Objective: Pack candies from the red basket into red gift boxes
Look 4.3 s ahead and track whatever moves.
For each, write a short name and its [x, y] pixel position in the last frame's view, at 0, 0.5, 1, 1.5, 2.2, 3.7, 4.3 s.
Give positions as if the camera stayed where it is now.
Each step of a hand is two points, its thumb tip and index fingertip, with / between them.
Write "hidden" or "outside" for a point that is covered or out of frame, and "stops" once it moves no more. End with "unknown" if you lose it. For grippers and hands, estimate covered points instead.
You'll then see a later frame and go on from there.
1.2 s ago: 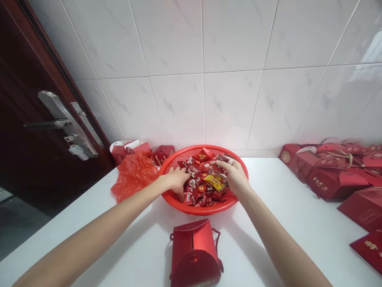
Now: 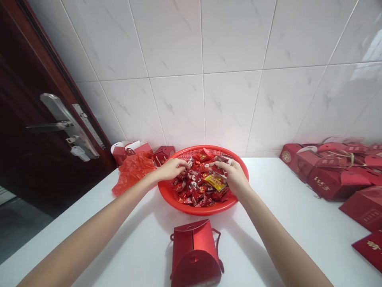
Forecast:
handful of red wrapped candies: [221, 165] [222, 165] [235, 160] [233, 160] [231, 161] [224, 163] [223, 164]
left hand: [184, 168]/[190, 170] [186, 207]/[190, 187] [185, 208]/[192, 185] [188, 200]/[197, 183] [192, 193]/[197, 180] [198, 172]/[194, 151] [195, 161]/[186, 149]
right hand: [214, 161]/[214, 162] [216, 160]/[216, 160] [227, 156]/[230, 157] [225, 156]/[228, 157] [223, 157]/[224, 157] [216, 157]/[215, 157] [214, 159]/[213, 160]

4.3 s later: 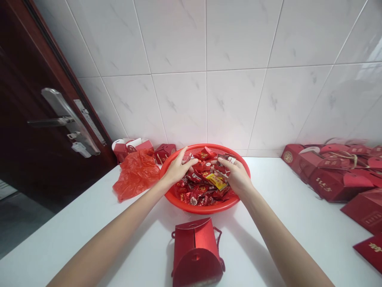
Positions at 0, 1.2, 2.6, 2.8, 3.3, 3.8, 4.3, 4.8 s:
left hand: [197, 159]/[187, 148] [195, 185]/[194, 186] [199, 195]/[200, 189] [199, 194]/[199, 190] [190, 178]/[197, 178] [197, 168]/[200, 167] [198, 164]/[201, 163] [190, 170]/[202, 165]

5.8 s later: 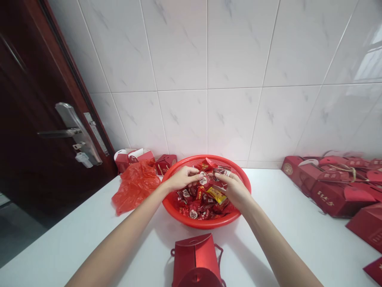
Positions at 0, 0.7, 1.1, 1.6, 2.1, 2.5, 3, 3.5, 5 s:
handful of red wrapped candies: [222, 175] [228, 172] [230, 171] [237, 170] [238, 170] [240, 168] [239, 167] [233, 167] [225, 173]
left hand: [206, 176]/[198, 183] [209, 190]/[211, 185] [209, 201]/[214, 191] [203, 200]/[214, 189] [203, 176]/[208, 174] [203, 179]/[207, 175] [227, 196]/[232, 185] [220, 168]/[215, 164] [199, 170]/[200, 175]
right hand: [213, 173]/[211, 172] [224, 168]/[226, 168] [227, 167]/[229, 168] [233, 166]/[236, 167] [235, 165]/[237, 166] [238, 165]/[240, 166] [238, 165]/[240, 166] [233, 165]/[233, 165] [223, 167]/[224, 169]

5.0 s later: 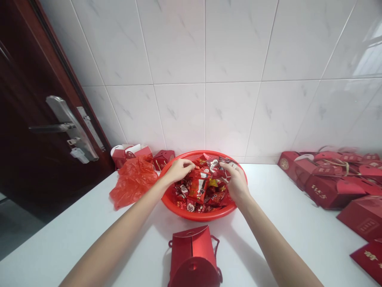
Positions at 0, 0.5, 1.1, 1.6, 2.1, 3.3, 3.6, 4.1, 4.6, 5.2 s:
handful of red wrapped candies: [222, 167] [218, 171] [221, 171] [221, 172] [219, 171] [216, 171] [216, 171] [214, 172] [217, 171] [222, 168]
left hand: [196, 165]/[197, 170] [182, 179]/[188, 181] [176, 190]/[186, 193] [177, 194]/[185, 198] [177, 208]/[180, 204] [206, 169]/[202, 170] [206, 169]/[202, 170] [206, 171]/[202, 170] [202, 166]/[202, 165] [196, 175]/[197, 173]
right hand: [219, 162]/[221, 164] [215, 165]/[217, 168] [213, 167]/[214, 169] [212, 167]/[214, 169] [211, 168]/[212, 169] [208, 170]/[206, 169] [207, 171]/[206, 169] [206, 173]/[205, 169] [208, 171]/[208, 167] [214, 164]/[214, 165]

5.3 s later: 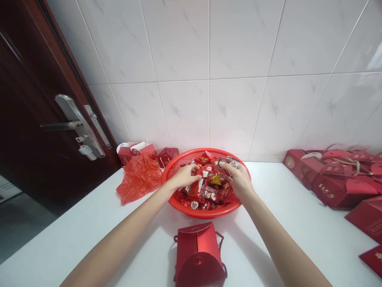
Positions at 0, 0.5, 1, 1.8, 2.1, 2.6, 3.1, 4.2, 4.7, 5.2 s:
red gift box with cord handles: [199, 255] [199, 255] [199, 255] [202, 257] [209, 248] [220, 251] [219, 255] [233, 253] [236, 254] [237, 256]
handful of red wrapped candies: [227, 166] [224, 166] [220, 172] [216, 216] [235, 199] [214, 249] [218, 268] [258, 239] [243, 251] [244, 242]
left hand: [201, 177]/[201, 171] [204, 164]/[204, 161] [205, 167]/[202, 155] [187, 277]/[205, 255] [203, 276]/[216, 262] [215, 275]/[223, 271] [215, 276]/[225, 262] [239, 278]/[223, 214] [239, 286]/[222, 209] [237, 286]/[224, 210]
right hand: [218, 161]/[218, 162] [217, 164]/[217, 164] [220, 171]/[217, 167] [220, 214]/[211, 195] [247, 192]/[240, 177] [236, 235]/[223, 214] [238, 261]/[222, 230] [260, 232]/[250, 215] [236, 246]/[228, 231] [238, 239]/[230, 233]

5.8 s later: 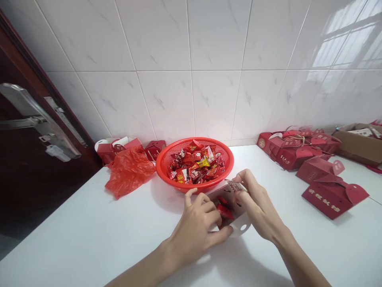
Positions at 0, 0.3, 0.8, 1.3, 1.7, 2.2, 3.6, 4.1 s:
red gift box with cord handles: [226, 212] [225, 219] [225, 222] [223, 222] [219, 220] [219, 219] [219, 220] [221, 229]
handful of red wrapped candies: [230, 199] [224, 204] [221, 220] [216, 218] [216, 218] [216, 218] hidden hidden
left hand: [231, 231]/[220, 233] [230, 236]/[226, 231] [226, 242]/[225, 212] [223, 243]/[222, 188] [219, 230]/[214, 181] [216, 214]/[211, 195] [216, 213]/[211, 202] [213, 207]/[212, 191]
right hand: [237, 191]/[237, 191] [233, 195]/[223, 194] [232, 211]/[220, 213] [230, 203]/[223, 202] [222, 222]/[216, 206] [221, 227]/[214, 203] [222, 211]/[220, 198] [239, 191]/[233, 179]

